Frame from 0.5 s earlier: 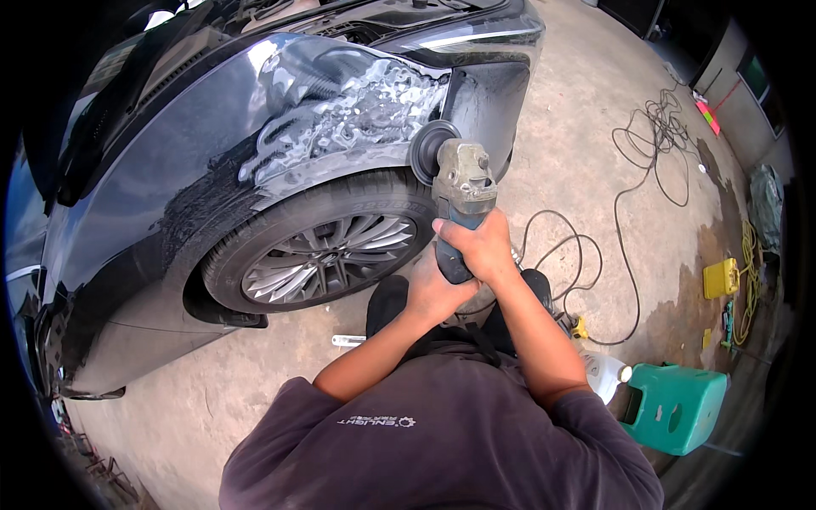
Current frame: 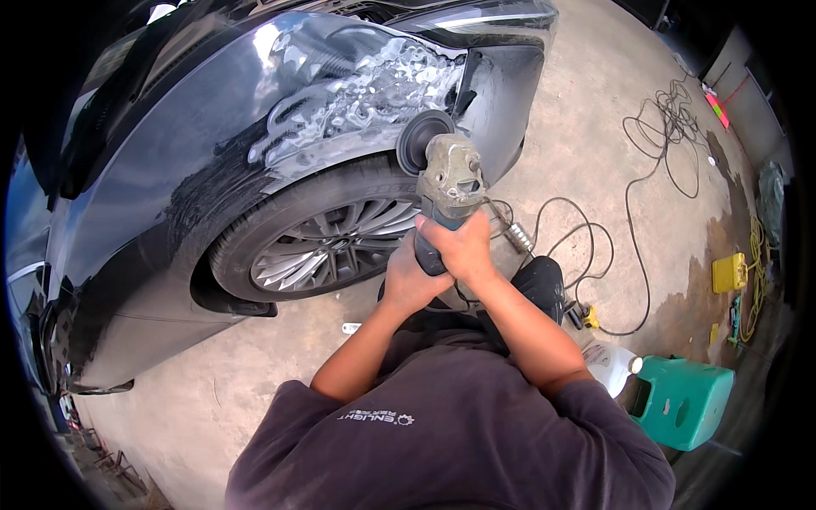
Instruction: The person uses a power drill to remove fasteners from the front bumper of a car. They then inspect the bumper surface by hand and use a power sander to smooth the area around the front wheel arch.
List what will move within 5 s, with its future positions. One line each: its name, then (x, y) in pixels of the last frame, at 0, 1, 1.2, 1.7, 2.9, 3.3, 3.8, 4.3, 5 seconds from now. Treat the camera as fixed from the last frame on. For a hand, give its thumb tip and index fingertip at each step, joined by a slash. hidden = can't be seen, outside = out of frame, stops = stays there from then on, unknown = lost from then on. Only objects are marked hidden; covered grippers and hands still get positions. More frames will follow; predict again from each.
grey corded angle grinder with sanding disc: (447, 189) (416, 195) (282, 237) (274, 253) (396, 200) (471, 154) (462, 189) (454, 203) (443, 178)
left hand: (456, 270)/(428, 234) (415, 269)/(391, 230) (372, 269)/(350, 236) (374, 281)/(346, 247) (429, 272)/(407, 236) (494, 244)/(464, 213) (486, 263)/(456, 227) (468, 272)/(441, 240) (467, 267)/(432, 229)
right hand: (420, 218)/(428, 197) (369, 237)/(387, 200) (304, 264)/(309, 222) (300, 281)/(304, 230) (390, 234)/(409, 205) (455, 185)/(464, 170) (447, 215)/(456, 189) (438, 228)/(446, 209) (427, 217)/(434, 191)

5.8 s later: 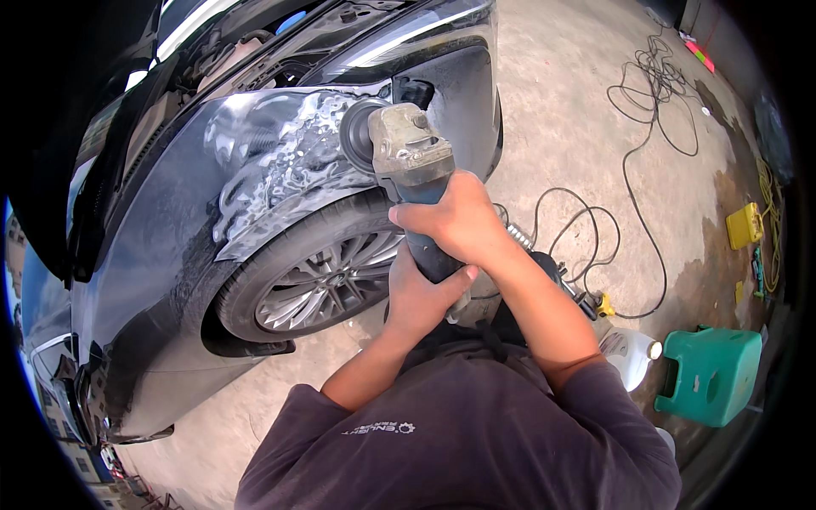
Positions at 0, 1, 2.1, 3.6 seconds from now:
grey corded angle grinder with sanding disc: (414, 168) (407, 148) (511, 225) (609, 254)
left hand: (475, 269)/(435, 238) (495, 252)/(456, 213) (509, 300)/(487, 268) (431, 161)/(402, 99)
right hand: (405, 212)/(414, 196) (390, 189)/(406, 181) (506, 230)/(502, 229) (609, 244)/(608, 247)

